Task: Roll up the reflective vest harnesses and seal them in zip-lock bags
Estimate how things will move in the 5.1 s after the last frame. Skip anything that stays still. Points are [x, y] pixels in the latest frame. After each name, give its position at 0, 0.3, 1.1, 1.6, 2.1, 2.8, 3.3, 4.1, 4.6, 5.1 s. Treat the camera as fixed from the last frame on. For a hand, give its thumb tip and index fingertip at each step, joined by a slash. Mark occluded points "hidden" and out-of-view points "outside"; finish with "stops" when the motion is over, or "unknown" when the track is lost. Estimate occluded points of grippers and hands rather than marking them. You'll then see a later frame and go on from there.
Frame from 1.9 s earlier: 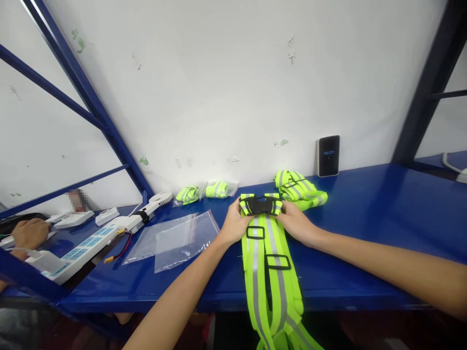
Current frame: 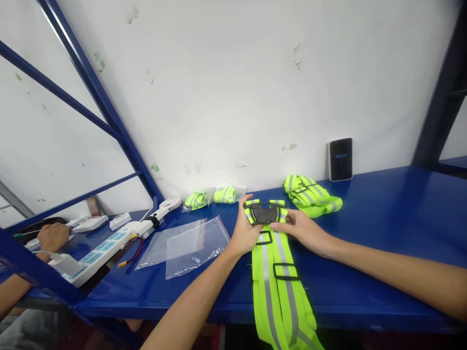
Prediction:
neon yellow reflective vest harness: [277, 269] [278, 269] [281, 263] [274, 260] [278, 262] [277, 267] [278, 270] [278, 272] [279, 274] [284, 272]
left hand: [267, 221]/[254, 196] [267, 221]/[258, 204] [262, 217]/[259, 201] [264, 211]/[253, 203] [266, 213]/[264, 204] [269, 214]/[260, 200] [269, 214]/[258, 197] [261, 212]/[257, 204] [263, 214]/[260, 208] [267, 217]/[259, 198]
right hand: [271, 225]/[266, 217] [272, 223]/[272, 223] [273, 217]/[278, 219] [274, 212]/[281, 216] [274, 214]/[280, 221] [272, 222]/[270, 213] [271, 227]/[272, 213] [283, 202]/[267, 199] [281, 203]/[268, 204] [277, 216]/[272, 192]

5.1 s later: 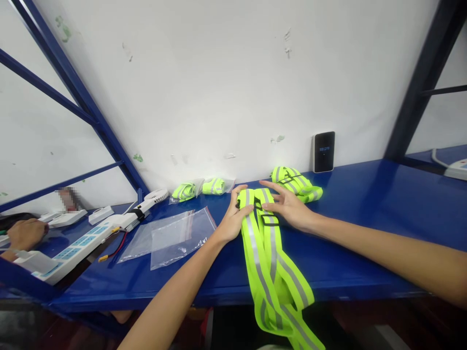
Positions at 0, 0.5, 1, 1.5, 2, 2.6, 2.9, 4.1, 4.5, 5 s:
neon yellow reflective vest harness: [267, 258] [265, 254] [268, 254] [266, 253] [268, 252] [263, 251] [263, 252] [269, 250] [274, 251] [266, 250]
left hand: [253, 207]/[245, 189] [253, 204]/[247, 190] [255, 205]/[249, 189] [254, 206]/[248, 190] [260, 215]/[250, 193] [254, 206]/[247, 191] [254, 206]/[248, 190] [253, 216]/[244, 187] [257, 215]/[248, 189] [250, 213]/[244, 193]
right hand: [262, 206]/[259, 183] [262, 210]/[255, 194] [261, 212]/[256, 194] [262, 211]/[256, 193] [262, 213]/[257, 195] [259, 211]/[257, 198] [258, 212]/[254, 201] [263, 210]/[258, 195] [262, 215]/[261, 195] [265, 198]/[255, 191]

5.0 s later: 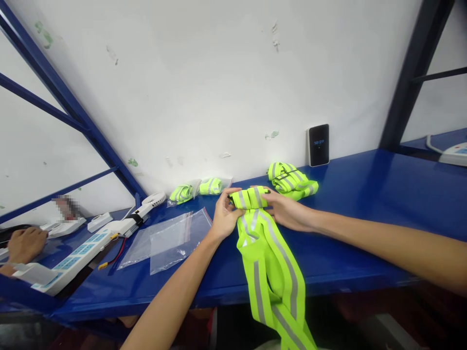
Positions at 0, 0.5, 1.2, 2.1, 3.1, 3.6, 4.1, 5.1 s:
neon yellow reflective vest harness: [264, 248] [264, 245] [265, 239] [255, 226] [252, 229] stops
left hand: [246, 212]/[240, 192] [245, 201]/[241, 189] [254, 208]/[247, 191] [232, 192]/[235, 187] [244, 201]/[238, 194] [248, 203]/[245, 193] [251, 214]/[245, 192] [256, 212]/[253, 200]
right hand: [260, 196]/[251, 190] [262, 205]/[255, 197] [261, 202]/[257, 181] [262, 193]/[263, 200] [256, 215]/[255, 189] [255, 206]/[257, 203] [254, 206]/[258, 210] [257, 204]/[251, 189]

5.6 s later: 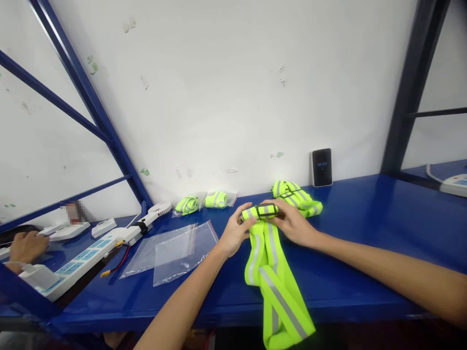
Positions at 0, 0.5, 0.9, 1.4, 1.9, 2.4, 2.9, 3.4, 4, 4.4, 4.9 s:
neon yellow reflective vest harness: [269, 248] [266, 247] [260, 239] [264, 235] [262, 233] [265, 229] [261, 228] [260, 225] [262, 218] [262, 217] [264, 215]
left hand: [257, 219]/[253, 205] [254, 220]/[241, 197] [255, 222]/[240, 196] [258, 224]/[254, 206] [261, 229]/[255, 214] [255, 216]/[258, 211] [254, 219]/[246, 200] [258, 228]/[238, 195] [256, 216]/[258, 212] [257, 212]/[261, 207] [256, 211]/[255, 208]
right hand: [267, 216]/[259, 205] [266, 216]/[258, 207] [264, 220]/[259, 203] [264, 216]/[263, 198] [264, 219]/[262, 198] [268, 220]/[262, 202] [270, 217]/[260, 208] [267, 219]/[261, 211] [266, 216]/[267, 198] [267, 214]/[267, 198] [269, 216]/[270, 195]

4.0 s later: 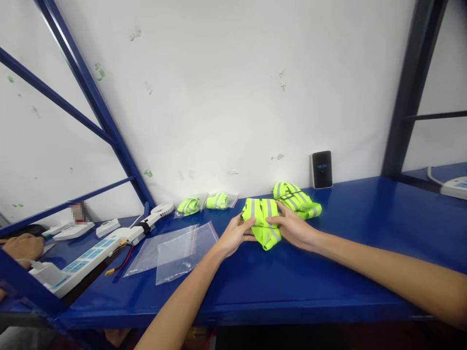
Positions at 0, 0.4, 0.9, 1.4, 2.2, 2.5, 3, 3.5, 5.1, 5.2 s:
neon yellow reflective vest harness: [262, 220] [262, 218] [264, 216] [269, 213] [264, 219] [262, 223] [260, 228] [259, 230] [264, 218] [262, 223]
clear zip-lock bag: [185, 253] [185, 253] [185, 253] [185, 253] [185, 253] [185, 253] [185, 253] [185, 253] [218, 244] [213, 246]
left hand: [256, 217]/[259, 214] [257, 214]/[261, 208] [256, 213]/[256, 209] [272, 245]/[259, 205] [270, 235]/[270, 233] [270, 234]/[264, 231] [266, 233]/[261, 210] [258, 233]/[260, 211] [248, 250]/[248, 204] [248, 247]/[250, 205]
right hand: [266, 218]/[267, 200] [267, 216]/[267, 200] [269, 217]/[270, 197] [273, 214]/[279, 192] [268, 225]/[268, 207] [269, 232]/[265, 211] [265, 234]/[257, 212] [263, 229]/[257, 213] [269, 225]/[264, 204] [269, 230]/[261, 208]

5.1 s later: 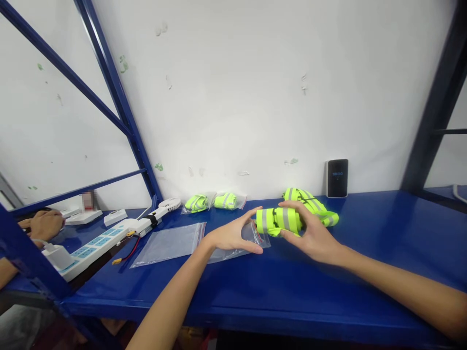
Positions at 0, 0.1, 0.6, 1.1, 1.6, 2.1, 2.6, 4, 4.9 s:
neon yellow reflective vest harness: [279, 221] [276, 226] [276, 235] [276, 232] [274, 224] [271, 221] [270, 223] [256, 219] [283, 269]
clear zip-lock bag: [237, 243] [232, 244] [241, 246] [246, 244] [249, 226] [248, 223] [251, 222] [260, 216] [281, 265]
left hand: [262, 253]/[261, 206] [262, 250]/[263, 206] [270, 265]/[274, 210] [278, 253]/[283, 213] [277, 244]/[275, 201] [277, 246]/[265, 198] [268, 235]/[266, 215] [255, 211]/[258, 209] [243, 206]/[243, 202]
right hand: [284, 229]/[279, 207] [283, 234]/[276, 211] [282, 246]/[271, 226] [281, 240]/[270, 220] [279, 232]/[273, 212] [276, 230]/[278, 213] [274, 234]/[275, 217] [287, 224]/[282, 206] [284, 223]/[283, 229]

